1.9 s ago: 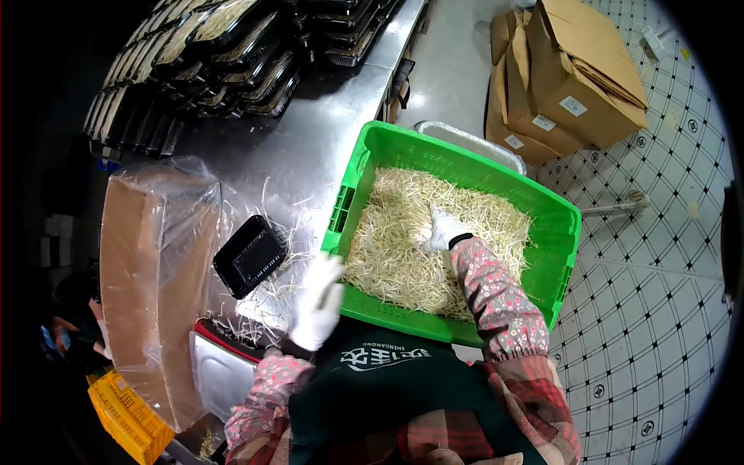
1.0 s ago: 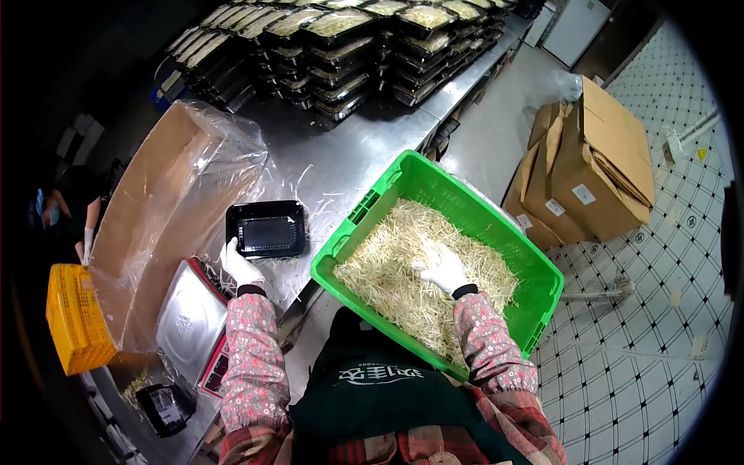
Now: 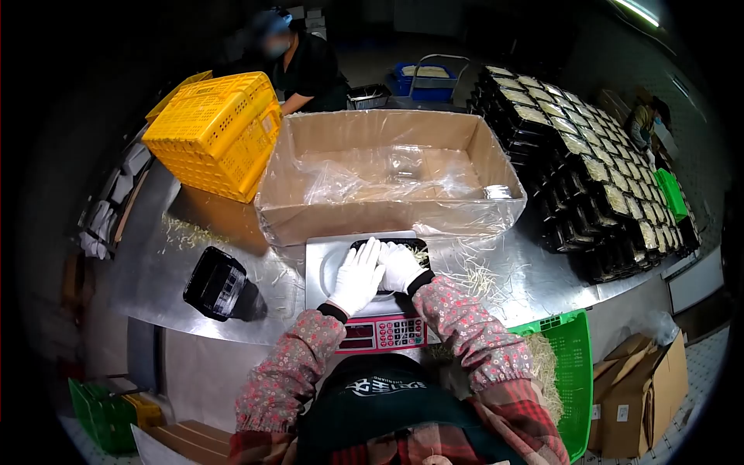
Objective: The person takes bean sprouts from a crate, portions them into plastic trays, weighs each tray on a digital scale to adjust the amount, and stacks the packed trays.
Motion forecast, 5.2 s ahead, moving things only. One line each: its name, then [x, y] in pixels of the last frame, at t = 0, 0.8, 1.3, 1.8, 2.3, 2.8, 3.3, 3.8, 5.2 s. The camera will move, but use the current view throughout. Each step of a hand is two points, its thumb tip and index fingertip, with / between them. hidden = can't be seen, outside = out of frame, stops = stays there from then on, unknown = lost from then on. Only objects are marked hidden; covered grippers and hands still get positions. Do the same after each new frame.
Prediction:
small bunch of loose bean sprouts: [477, 279] [477, 279] [477, 279] [461, 267] [474, 282] [474, 286] [472, 286] [476, 288] [389, 256]
left hand: [382, 271]/[375, 242] [399, 275]/[384, 231] [402, 278]/[398, 247] [383, 270]/[377, 243] [401, 292]/[407, 267] [472, 304]/[454, 273] [469, 288]/[473, 266] [473, 303]/[475, 293] [337, 291]/[340, 278]
right hand: [375, 276]/[375, 255] [414, 249]/[428, 216] [414, 288]/[420, 248] [455, 265]/[479, 233] [450, 293]/[447, 286] [496, 257]/[504, 249] [486, 299]/[493, 269] [489, 283]/[489, 277] [402, 258]/[395, 242]

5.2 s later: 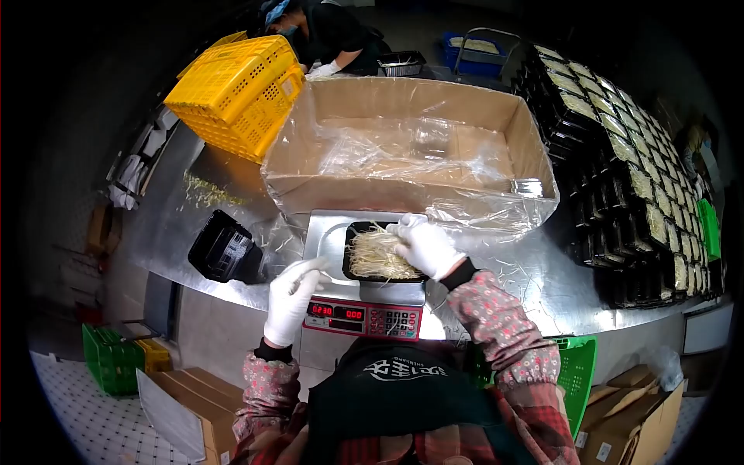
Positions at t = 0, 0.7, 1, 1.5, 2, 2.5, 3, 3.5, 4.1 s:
clear plastic lid: hidden hidden hidden [535, 188] [512, 177] [391, 225] [387, 242] [390, 250] [397, 251]
left hand: [316, 275]/[323, 261] [390, 266]/[397, 235] [397, 265]/[399, 235] [398, 269]/[396, 232] [384, 273]/[374, 209] [333, 248]/[319, 199] [350, 225]/[348, 217] [355, 231]/[360, 225] [359, 278]/[356, 275]
right hand: [399, 247]/[394, 228] [383, 265]/[407, 227] [409, 236]/[427, 212] [430, 238]/[427, 237] [511, 177]/[513, 177] [463, 226]/[457, 198] [418, 224]/[428, 221] [417, 224]/[420, 232] [432, 281]/[446, 280]

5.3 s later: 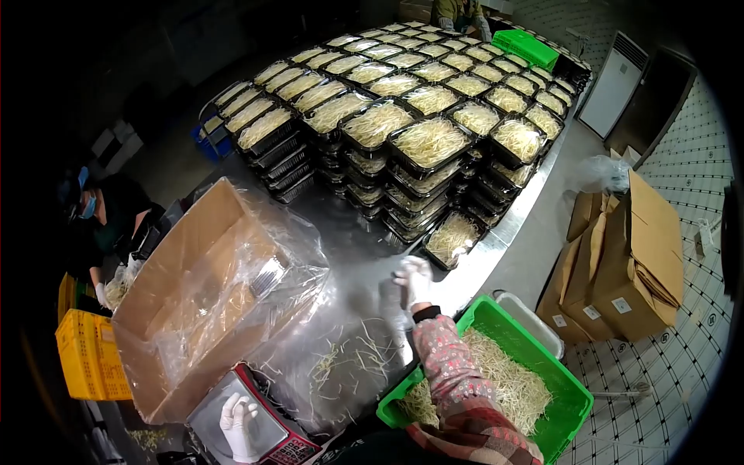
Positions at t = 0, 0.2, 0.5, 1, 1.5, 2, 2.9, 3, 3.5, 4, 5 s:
black plastic tray: outside outside outside outside outside outside [148, 458] [149, 425] [333, 347] stops
left hand: [241, 408]/[237, 395] [242, 404]/[238, 392] [234, 411]/[232, 402] [223, 422]/[221, 415] [209, 453]/[205, 449] outside outside [164, 451]/[161, 450] [342, 385]/[345, 363] [420, 431]/[442, 388] [417, 390]/[440, 358]
right hand: [404, 263]/[408, 258] [405, 233]/[401, 231] [366, 229]/[367, 225] [362, 214]/[361, 210] [338, 190]/[337, 186] [372, 286]/[366, 278] [351, 404]/[356, 393] [351, 404]/[356, 389] [429, 460]/[433, 447] [448, 439]/[460, 404] [444, 399]/[465, 380]

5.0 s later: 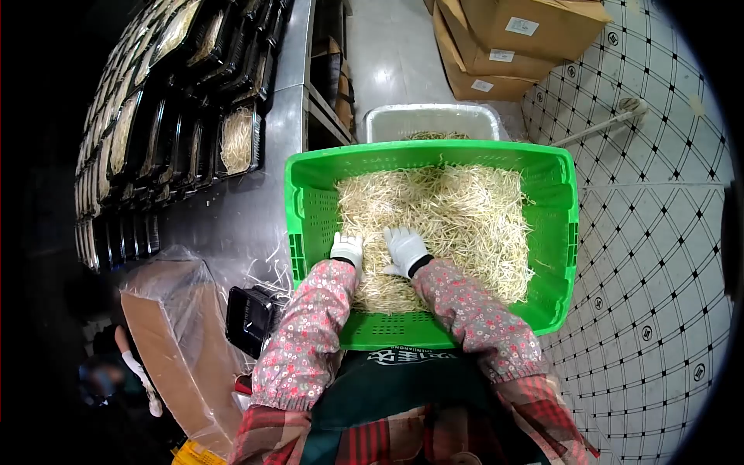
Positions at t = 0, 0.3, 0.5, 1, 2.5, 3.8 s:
left hand: [361, 280]/[357, 231] [360, 275]/[359, 238] [358, 271]/[359, 259] [364, 283]/[363, 252] [440, 307]/[458, 252] [441, 242]/[426, 194]
right hand: [388, 271]/[391, 236] [385, 269]/[389, 237] [388, 284]/[394, 263] [394, 276]/[389, 257] [493, 290]/[485, 247] [507, 266]/[514, 208]

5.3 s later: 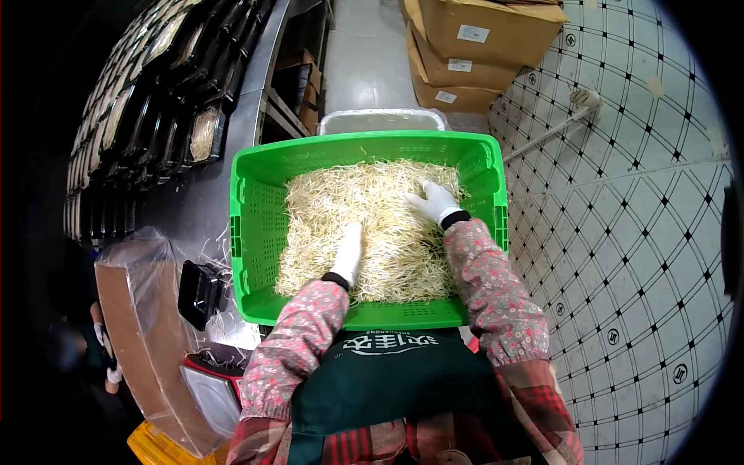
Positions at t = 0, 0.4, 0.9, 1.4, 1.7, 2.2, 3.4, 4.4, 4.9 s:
handful of bean sprouts: hidden hidden hidden hidden hidden hidden [401, 241] [388, 243] [397, 257]
left hand: [356, 229]/[358, 225] [348, 217]/[355, 216] [362, 243]/[366, 238] [357, 244]/[364, 241] [342, 242]/[348, 238] [350, 223]/[356, 219] [352, 253]/[349, 241] [180, 305]/[164, 304] [190, 308]/[193, 314]
right hand: [407, 199]/[420, 180] [393, 207]/[411, 184] [390, 254]/[392, 210] [394, 261]/[403, 202] [419, 212]/[432, 181] [416, 225]/[430, 186] [407, 264]/[422, 204] [404, 255]/[390, 221] [414, 269]/[400, 240]

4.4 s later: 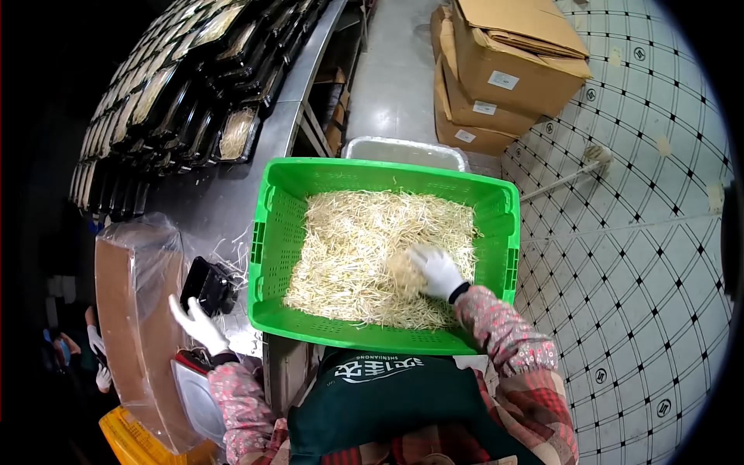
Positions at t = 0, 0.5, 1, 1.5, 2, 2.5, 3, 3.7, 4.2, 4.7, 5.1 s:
black plastic tray: [206, 287] [204, 287] [205, 301] [209, 310] [175, 369] [189, 400] [185, 408] stops
handful of bean sprouts: [406, 271] [411, 285] [409, 270] [406, 261] [184, 373] [179, 399] [173, 427] [173, 427] [173, 427] [181, 407] [177, 409]
left hand: [189, 299]/[171, 296] [191, 304]/[193, 310] [184, 325]/[190, 321] [178, 335]/[178, 323] [182, 381]/[159, 373] [188, 415]/[173, 410] [183, 432]/[171, 427] [188, 405]/[173, 399] [198, 431]/[169, 432] [193, 414]/[169, 404] [194, 404]/[173, 396]
right hand: [418, 284]/[410, 250] [425, 298]/[416, 269] [424, 285]/[415, 253] [409, 273]/[410, 240] [189, 364]/[179, 355] [196, 411]/[182, 404] [155, 400]/[130, 378] [185, 389]/[180, 383] [144, 408]/[143, 407] [189, 414]/[177, 399] [175, 420]/[159, 407]

